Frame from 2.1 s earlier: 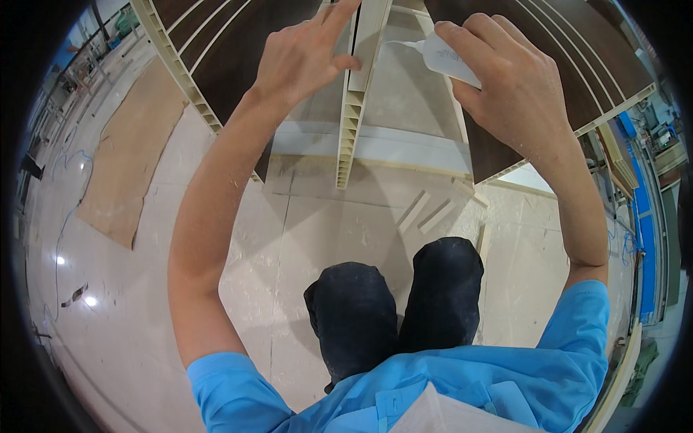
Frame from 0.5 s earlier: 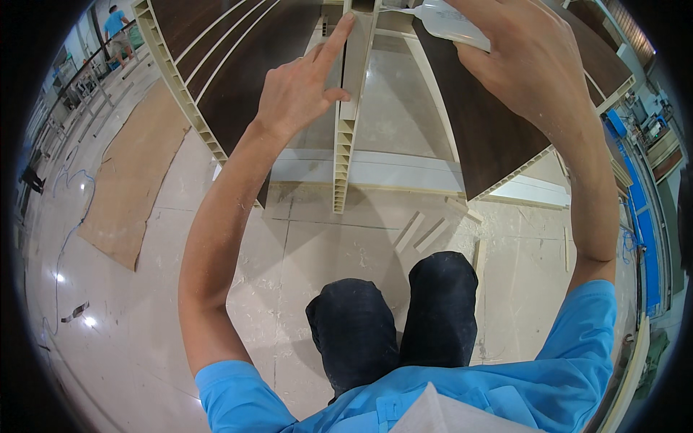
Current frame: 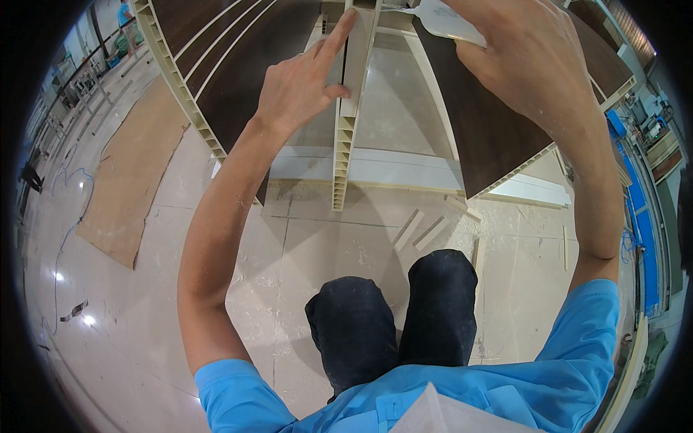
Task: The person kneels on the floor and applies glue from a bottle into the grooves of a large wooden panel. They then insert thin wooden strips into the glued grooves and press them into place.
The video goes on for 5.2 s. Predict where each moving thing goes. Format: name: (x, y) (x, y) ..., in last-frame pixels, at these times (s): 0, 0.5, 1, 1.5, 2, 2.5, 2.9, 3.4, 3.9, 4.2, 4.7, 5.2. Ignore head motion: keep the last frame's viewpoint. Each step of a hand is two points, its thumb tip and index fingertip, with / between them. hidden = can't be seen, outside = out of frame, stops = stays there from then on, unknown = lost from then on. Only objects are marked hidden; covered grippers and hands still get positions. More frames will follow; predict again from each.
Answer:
white plastic glue bottle: (446, 22) (482, 41) (475, 107) (464, 110) (372, 95) (372, 98) (380, 93) (379, 95) (378, 97) (412, 100) (436, 131) (435, 132)
left hand: (346, 96)/(348, 15) (346, 95)/(342, 14) (348, 97)/(331, 21) (345, 93)/(354, 22) (336, 93)/(342, 27) (327, 132)/(299, 103) (342, 116)/(332, 103) (330, 85)/(333, 64) (342, 82)/(344, 62) (349, 90)/(346, 62) (341, 73)/(339, 63) (336, 65)/(331, 64)
right hand: (480, 28)/(463, 6) (478, 57)/(475, 8) (458, 113)/(476, 88) (442, 123)/(464, 89) (361, 118)/(369, 76) (365, 117)/(374, 76) (368, 113)/(381, 71) (372, 118)/(380, 75) (372, 121)/(376, 77) (396, 120)/(412, 78) (422, 141)/(440, 113) (419, 141)/(441, 116)

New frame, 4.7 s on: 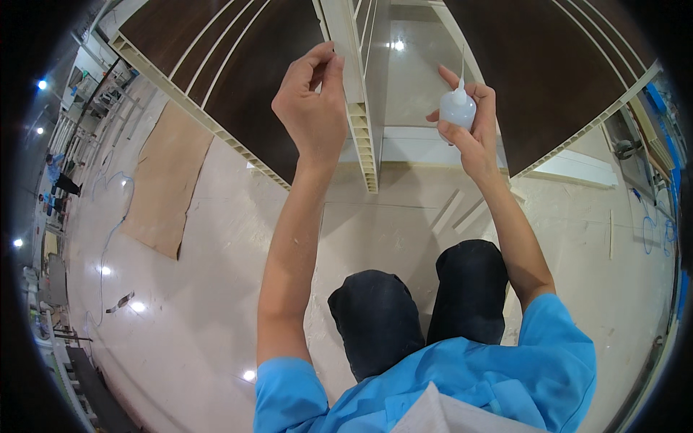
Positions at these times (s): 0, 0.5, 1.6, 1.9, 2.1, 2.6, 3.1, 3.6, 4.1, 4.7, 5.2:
white plastic glue bottle: (457, 109) (458, 111) (472, 96) (540, 127) (513, 129) (445, 162) (438, 136) (475, 124) (471, 103) (477, 51) (455, 7)
pale wooden strip: (346, 49) (345, 47) (354, 95) (341, 63) (331, 40) (336, 40) (346, 50) (353, 54) (356, 44) stops
left hand: (336, 58)/(333, 48) (332, 51)/(326, 50) (328, 45)/outside unknown
right hand: (442, 122)/(460, 88) (440, 122)/(464, 92) (468, 71)/(490, 42) (524, 128)/(540, 111) (498, 138)/(515, 119) (432, 169)/(446, 149) (420, 149)/(438, 121) (444, 137)/(489, 105) (438, 114)/(477, 76) (467, 63)/(485, 16) (452, 30)/outside

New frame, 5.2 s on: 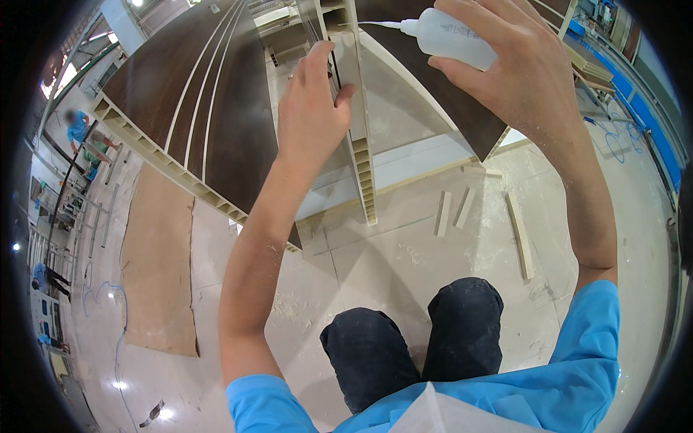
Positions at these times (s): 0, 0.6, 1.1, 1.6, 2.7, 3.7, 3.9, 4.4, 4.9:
white plastic glue bottle: (453, 38) (456, 36) (410, 26) (385, 25) (464, 134) (430, 143) (427, 143) (419, 138) (422, 126)
pale wooden strip: (350, 81) (352, 80) (352, 79) (353, 80) (355, 92) stops
right hand: (452, 56)/(453, 9) (451, 50)/(461, 11) (447, 18)/outside (444, 8)/outside (446, 141)/(463, 105) (431, 152)/(426, 123) (430, 150)/(423, 122) (428, 142)/(416, 112) (444, 124)/(429, 99)

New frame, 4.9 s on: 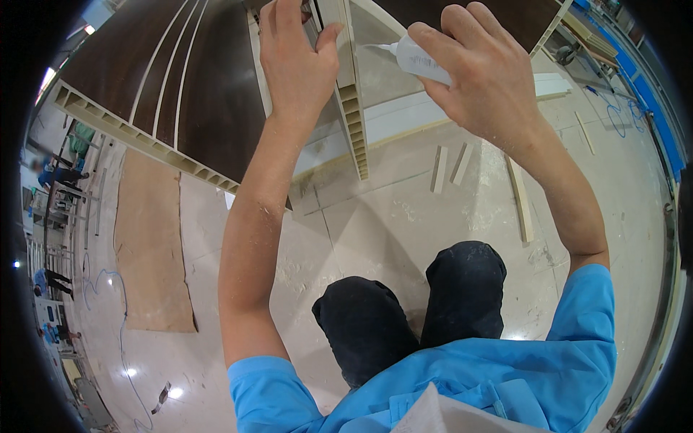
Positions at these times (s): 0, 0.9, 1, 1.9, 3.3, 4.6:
white plastic glue bottle: (423, 58) (447, 7) (456, 4) (424, 222) stops
pale wooden strip: (340, 36) (336, 28) (337, 29) (319, 26) stops
left hand: (333, 27)/outside (332, 30)/outside (332, 30)/outside (318, 35)/outside (322, 31)/outside (315, 28)/outside
right hand: (446, 67)/(428, 38) (455, 17)/outside (459, 19)/outside (422, 231)/(423, 213) (363, 98)/(353, 88) (345, 108)/(330, 93)

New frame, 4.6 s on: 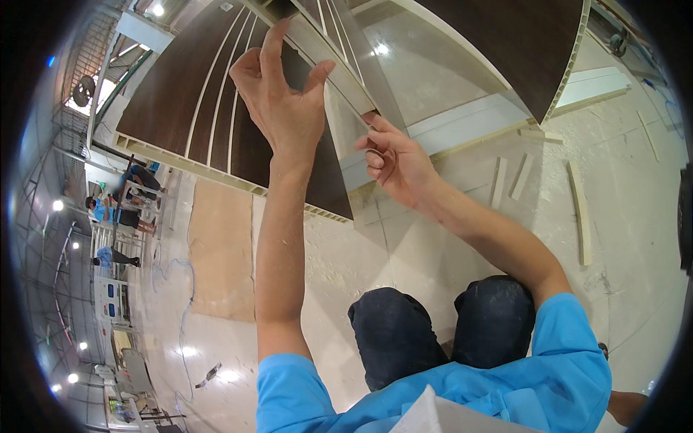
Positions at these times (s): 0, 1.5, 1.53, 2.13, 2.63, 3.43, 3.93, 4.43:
white plastic glue bottle: (477, 244) (477, 244) (477, 244) (477, 244) (477, 244) (481, 242) (467, 134) outside
pale wooden strip: (327, 63) (331, 78) (335, 75) (326, 63) (343, 75) (343, 65) (341, 59) (344, 59)
left hand: (325, 64)/(283, 25) (327, 62)/(287, 18) (326, 62)/(289, 18) (332, 49)/(266, 18) (333, 60)/(293, 51) (338, 60)/(308, 44) (338, 60)/(311, 44) (341, 57)/(293, 41)
right hand: (372, 133)/(361, 117) (389, 164)/(369, 149) (393, 174)/(372, 162) (458, 213)/(448, 209) (485, 211)/(482, 215) (474, 252)/(483, 231) (461, 157)/(470, 126) (417, 26)/outside

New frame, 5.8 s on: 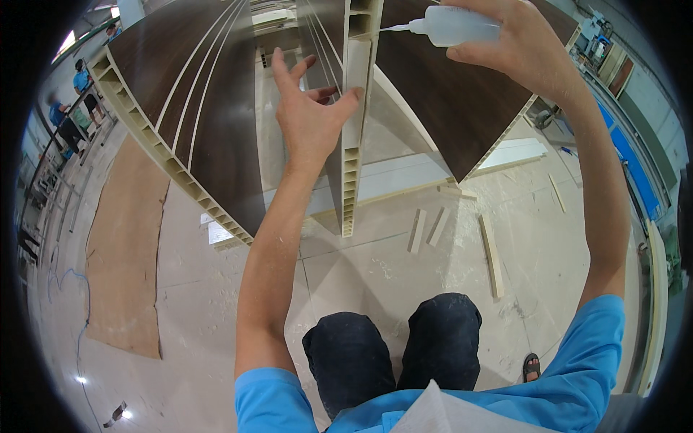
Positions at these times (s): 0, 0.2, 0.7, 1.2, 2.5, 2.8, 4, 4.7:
white plastic glue bottle: (459, 26) (459, 23) (460, 22) (462, 30) (391, 288) (396, 285) stops
pale wooden strip: (355, 92) (354, 93) (353, 93) (351, 93) (300, 92) (321, 91) (342, 90) (347, 89)
left hand: (358, 92)/(278, 55) (355, 93)/(279, 55) (355, 91)/(278, 54) (355, 91)/(278, 53) (313, 86)/(261, 49) (329, 89)/(262, 49) (355, 88)/(289, 57) (350, 49)/(289, 39)
right hand: (458, 45)/(450, 8) (459, 41)/(447, 2) (460, 38)/(444, 1) (458, 41)/(447, 7) (388, 298)/(388, 280) (404, 213)/(405, 212) (342, 144)/(352, 163) (344, 144)/(357, 166)

